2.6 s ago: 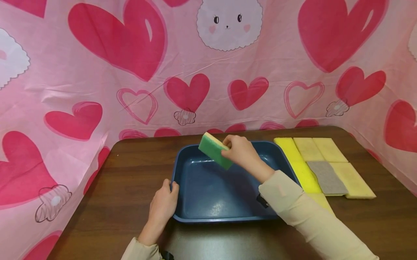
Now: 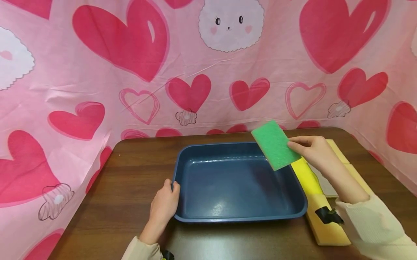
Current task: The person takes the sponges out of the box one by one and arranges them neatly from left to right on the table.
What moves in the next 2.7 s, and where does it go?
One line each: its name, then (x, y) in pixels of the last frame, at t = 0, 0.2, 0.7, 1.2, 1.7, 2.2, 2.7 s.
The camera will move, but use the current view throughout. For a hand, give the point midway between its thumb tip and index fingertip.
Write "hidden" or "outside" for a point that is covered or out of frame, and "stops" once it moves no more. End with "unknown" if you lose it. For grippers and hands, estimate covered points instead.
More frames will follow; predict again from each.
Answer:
green and yellow sponge: (276, 145) (281, 147) (294, 159) (300, 162) (307, 166) (315, 171) (324, 178)
right hand: (291, 141) (296, 143) (311, 155) (317, 158) (325, 165) (334, 170) (343, 180)

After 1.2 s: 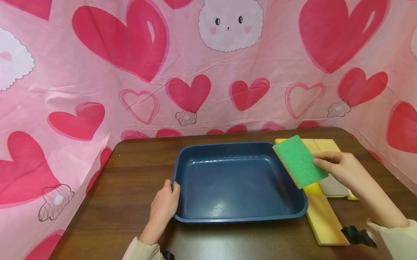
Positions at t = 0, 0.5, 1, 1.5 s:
green and yellow sponge: (300, 162) (307, 165) (315, 170) (324, 178)
right hand: (317, 158) (325, 165) (334, 170) (343, 180)

